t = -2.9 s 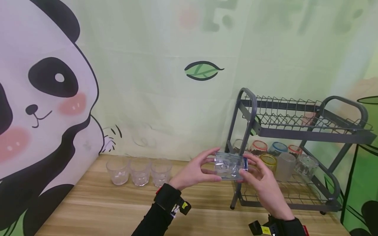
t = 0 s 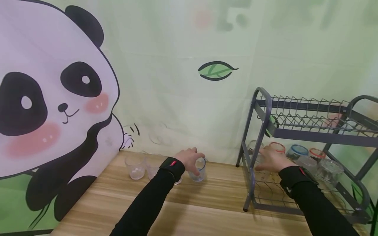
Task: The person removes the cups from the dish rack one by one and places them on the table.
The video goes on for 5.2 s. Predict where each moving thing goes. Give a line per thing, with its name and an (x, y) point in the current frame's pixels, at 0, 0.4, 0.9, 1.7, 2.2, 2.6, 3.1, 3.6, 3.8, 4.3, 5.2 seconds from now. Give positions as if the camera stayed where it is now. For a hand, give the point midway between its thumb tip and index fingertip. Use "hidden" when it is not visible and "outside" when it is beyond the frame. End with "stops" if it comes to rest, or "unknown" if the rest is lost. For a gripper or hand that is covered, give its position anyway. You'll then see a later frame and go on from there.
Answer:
clear glass: (260, 165) (260, 166) (261, 166) (262, 166) (262, 165) (263, 163) (271, 160) (280, 161) (276, 162) (260, 166) (230, 169)
left hand: (199, 162) (199, 163) (199, 163) (199, 163) (201, 162) (207, 162) (213, 163) (215, 169) (217, 173) (222, 172) (214, 163)
right hand: (247, 157) (247, 158) (247, 158) (247, 158) (248, 155) (251, 154) (262, 149) (273, 150) (275, 153) (262, 156) (233, 159)

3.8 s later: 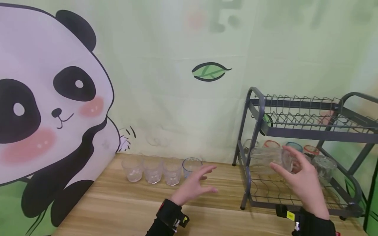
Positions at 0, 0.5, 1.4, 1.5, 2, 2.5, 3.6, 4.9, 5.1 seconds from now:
clear glass: (270, 161) (255, 164) (226, 168) (226, 168) (219, 169) (208, 174) (156, 178) (126, 188) (124, 187)
left hand: (214, 173) (218, 172) (210, 163) (210, 163) (207, 163) (198, 167) (152, 171) (131, 176) (131, 176)
right hand: (269, 152) (257, 155) (229, 159) (228, 159) (221, 162) (225, 167) (255, 155) (262, 156) (262, 157)

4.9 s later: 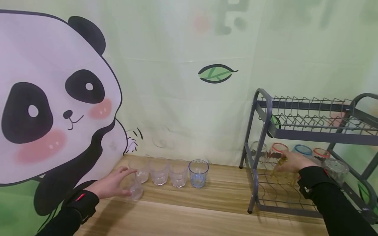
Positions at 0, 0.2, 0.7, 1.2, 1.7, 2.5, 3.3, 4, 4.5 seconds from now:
yellow tinted glass: (284, 170) (285, 171) (284, 171) (284, 171) (285, 170) (289, 163) (283, 162) (267, 168) (253, 168)
left hand: (137, 177) (138, 177) (138, 179) (139, 180) (140, 179) (149, 175) (161, 170) (175, 168) (184, 167)
right hand: (269, 158) (269, 160) (269, 161) (270, 161) (272, 158) (278, 150) (282, 151) (269, 157) (254, 156)

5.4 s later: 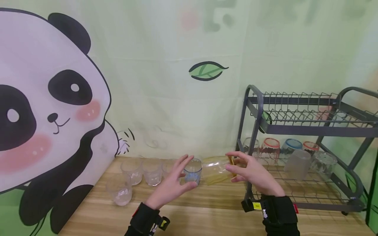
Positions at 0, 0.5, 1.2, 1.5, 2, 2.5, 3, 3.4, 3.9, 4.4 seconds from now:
yellow tinted glass: (217, 170) (211, 170) (208, 172) (208, 172) (200, 176) (185, 185) (173, 189) (166, 190) (151, 190) (148, 189)
left hand: (193, 164) (196, 165) (198, 165) (197, 167) (190, 170) (179, 177) (169, 179) (165, 180) (157, 180) (157, 180)
right hand: (221, 157) (215, 158) (213, 160) (216, 157) (224, 160) (248, 165) (273, 165) (282, 160) (282, 147) (281, 144)

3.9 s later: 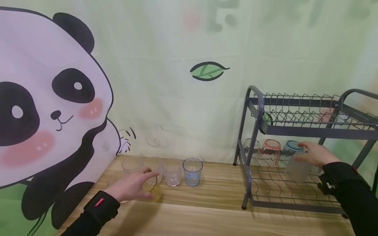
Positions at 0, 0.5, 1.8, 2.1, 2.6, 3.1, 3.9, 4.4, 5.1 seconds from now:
frosted white cup: (299, 167) (299, 167) (298, 166) (295, 161) (293, 160) (289, 168) (252, 170) (243, 170) (217, 172)
left hand: (158, 179) (157, 179) (157, 178) (160, 173) (168, 165) (180, 162) (200, 166) (208, 168) (206, 166)
right hand: (283, 149) (282, 146) (283, 151) (284, 147) (288, 147) (290, 156) (259, 158) (247, 159) (224, 161)

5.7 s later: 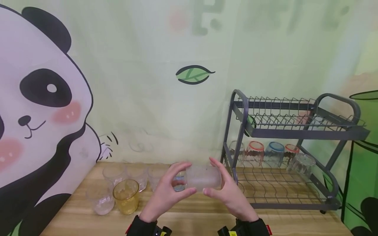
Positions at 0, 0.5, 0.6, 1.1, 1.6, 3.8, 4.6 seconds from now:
frosted white cup: (203, 178) (192, 186) (188, 188) (171, 194) (162, 195) (153, 197) (153, 199)
left hand: (191, 172) (182, 178) (180, 179) (169, 183) (165, 184) (161, 188) (173, 177)
right hand: (203, 167) (209, 166) (211, 166) (229, 167) (258, 161) (284, 156) (285, 153)

